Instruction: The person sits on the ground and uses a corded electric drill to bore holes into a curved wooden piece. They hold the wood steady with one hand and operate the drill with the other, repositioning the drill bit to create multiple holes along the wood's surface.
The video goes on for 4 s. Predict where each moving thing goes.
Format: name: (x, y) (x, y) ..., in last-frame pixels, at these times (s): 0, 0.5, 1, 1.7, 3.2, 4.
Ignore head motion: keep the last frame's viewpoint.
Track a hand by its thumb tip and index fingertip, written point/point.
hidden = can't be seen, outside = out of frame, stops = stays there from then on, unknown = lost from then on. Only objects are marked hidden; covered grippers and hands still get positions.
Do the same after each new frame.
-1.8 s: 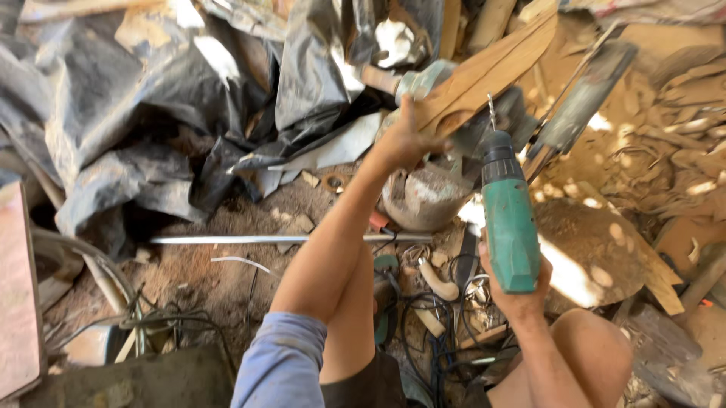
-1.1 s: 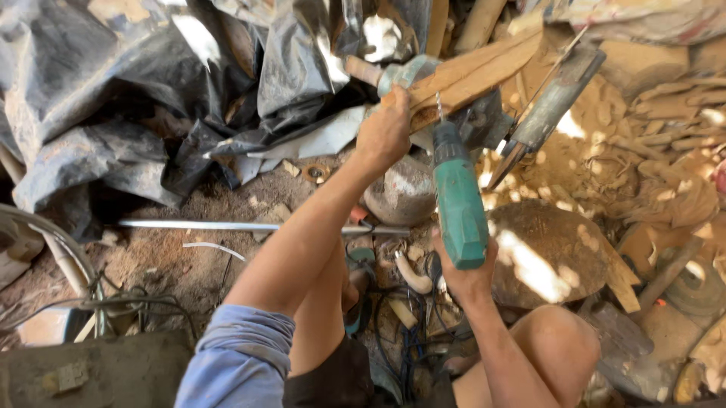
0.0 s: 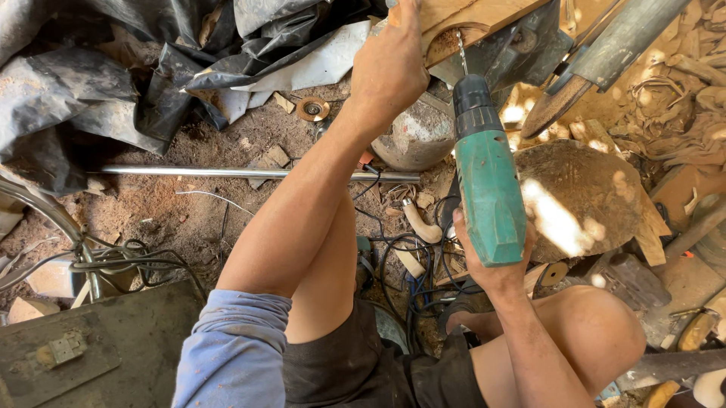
green electric drill: (487, 177) (485, 177) (490, 174) (489, 172) (473, 167) (469, 163)
left hand: (407, 55)/outside (405, 54)/(407, 26) stops
right hand: (457, 214)/(468, 204) (455, 216)/(467, 203) (457, 212)/(472, 197) (458, 214)/(470, 198) (446, 204)/(454, 203) (445, 204)/(454, 193)

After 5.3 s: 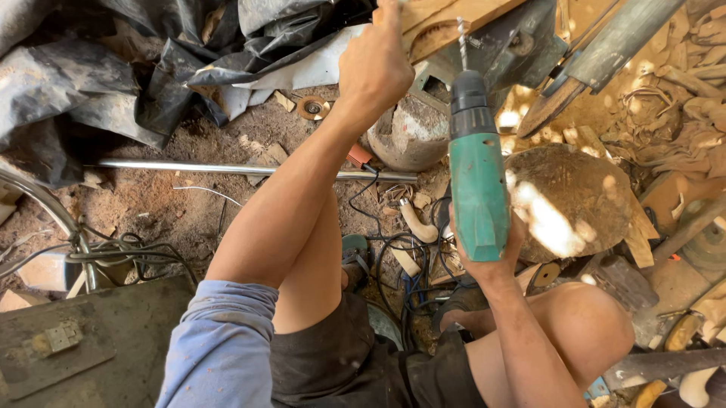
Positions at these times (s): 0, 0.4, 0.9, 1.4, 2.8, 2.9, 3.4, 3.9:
green electric drill: (476, 176) (468, 169) (475, 158) (484, 154) (482, 148) stops
curved wooden piece: (440, 18) (436, 19) (433, 19) (443, 32) stops
left hand: (390, 55)/(388, 6) (393, 48)/(394, 18) (396, 40)/(403, 14) (415, 36)/(421, 17) (421, 31)/(424, 26) (421, 30)/(426, 24) (420, 29)/(421, 27) (420, 24)/(419, 28)
right hand: (453, 210)/(469, 194) (446, 203)/(454, 194) (447, 194)/(456, 188) (455, 187)/(463, 174) (451, 186)/(463, 177) (450, 185)/(459, 181) (452, 182)/(463, 173) (454, 186)/(460, 182)

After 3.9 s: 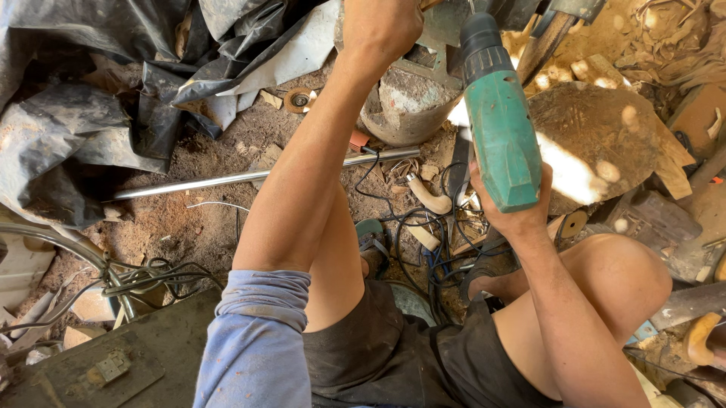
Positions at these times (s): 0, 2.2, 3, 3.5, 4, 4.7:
green electric drill: (499, 119) (482, 118) (491, 156) (558, 128) (570, 135) (496, 164)
curved wooden piece: (429, 3) (435, 6) outside (412, 7) (395, 21) (350, 70)
left hand: outside/(406, 4) (410, 9)/(409, 8) (430, 21)/outside unknown
right hand: (474, 164)/(479, 159) (460, 169)/(471, 151) (480, 185)/(517, 150) (518, 170)/(534, 159) (528, 171)/(548, 158) (490, 199)/(490, 181)

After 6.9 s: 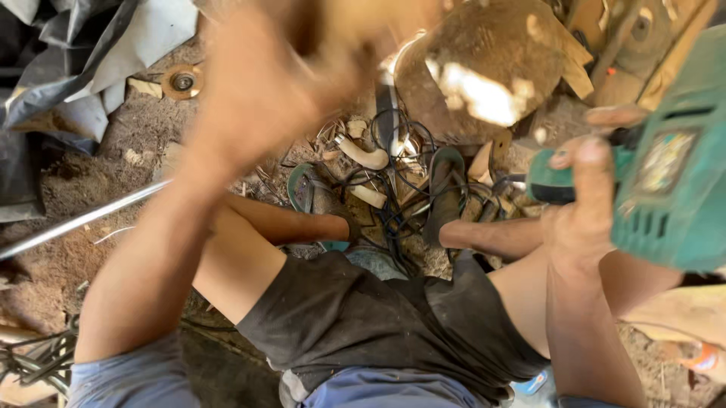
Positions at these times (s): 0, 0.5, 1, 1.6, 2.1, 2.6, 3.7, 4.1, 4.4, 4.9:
green electric drill: (675, 159) (479, 194) (478, 207) (473, 208) (465, 217) (470, 206) (469, 192) (470, 193) (470, 198) (490, 208)
curved wooden piece: (340, 28) (443, 127) (431, 125) (420, 130) (454, 109) (428, 130) (408, 133) (409, 134) (405, 134) (422, 137)
left hand: (381, 98)/(346, 78) (451, 127)/(436, 123) (443, 123)/(430, 120) (416, 148)/(432, 107) (434, 121)/(452, 93) (437, 152)/(435, 115) (424, 135)/(432, 117) (422, 139)/(431, 120) (421, 141)/(432, 118) (409, 142)/(442, 140)
right hand: (578, 146)/(575, 144) (462, 222)/(468, 213) (464, 231)/(470, 222) (461, 232)/(469, 220) (466, 240)/(478, 215) (464, 238)/(474, 213) (462, 225)/(470, 203) (462, 229)/(471, 205) (466, 233)/(474, 208) (478, 236)/(491, 217)

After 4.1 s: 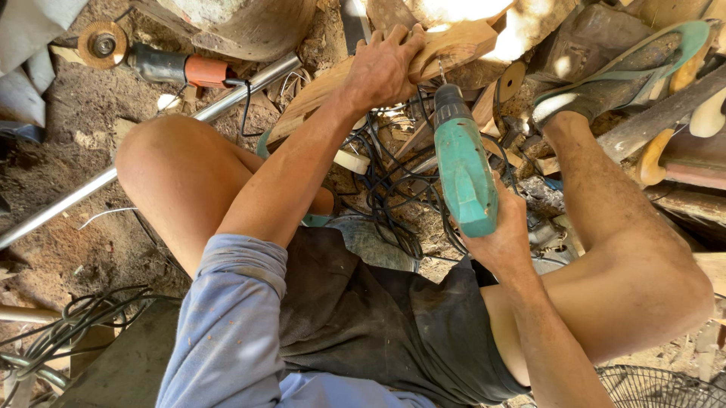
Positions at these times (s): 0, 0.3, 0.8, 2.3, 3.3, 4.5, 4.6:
green electric drill: (463, 162) (462, 169) (492, 177) (473, 171) (471, 174) (468, 173) (465, 173)
curved wooden piece: (391, 70) (387, 70) (410, 72) (392, 76) stops
left hand: (409, 76)/(420, 46) (410, 78)/(422, 43) (397, 80)/(436, 74) (423, 103)/(437, 67) stops
right hand: (451, 211)/(463, 178) (457, 215)/(468, 182) (474, 215)/(492, 189) (460, 212)/(474, 184) (455, 215)/(470, 185) stops

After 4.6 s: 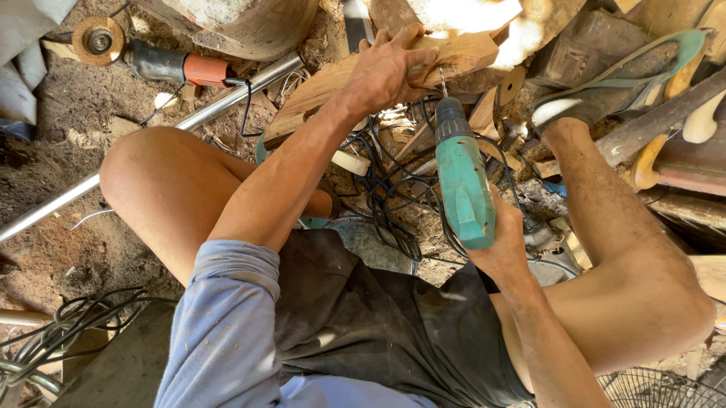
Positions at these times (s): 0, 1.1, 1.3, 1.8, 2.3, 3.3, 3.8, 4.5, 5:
green electric drill: (463, 176) (455, 176) (454, 177) (455, 172) (451, 165) (550, 154) (561, 157) (477, 170) (473, 172)
curved wooden piece: (388, 74) (389, 72) (389, 74) (390, 73) (390, 68) (408, 62) (434, 47) (400, 74) (401, 75)
left hand: (424, 101)/(438, 61) (425, 96)/(438, 57) (425, 97)/(438, 61) (427, 99)/(439, 58) (425, 99)/(436, 61) (397, 76)/(433, 31) (436, 69)/(440, 4) (433, 99)/(429, 52) (434, 96)/(430, 51)
right hand: (456, 216)/(466, 183) (442, 219)/(464, 171) (443, 213)/(463, 168) (442, 211)/(460, 167) (441, 203)/(459, 164) (531, 192)/(556, 178) (514, 189)/(533, 180) (456, 208)/(465, 196) (453, 208)/(463, 197)

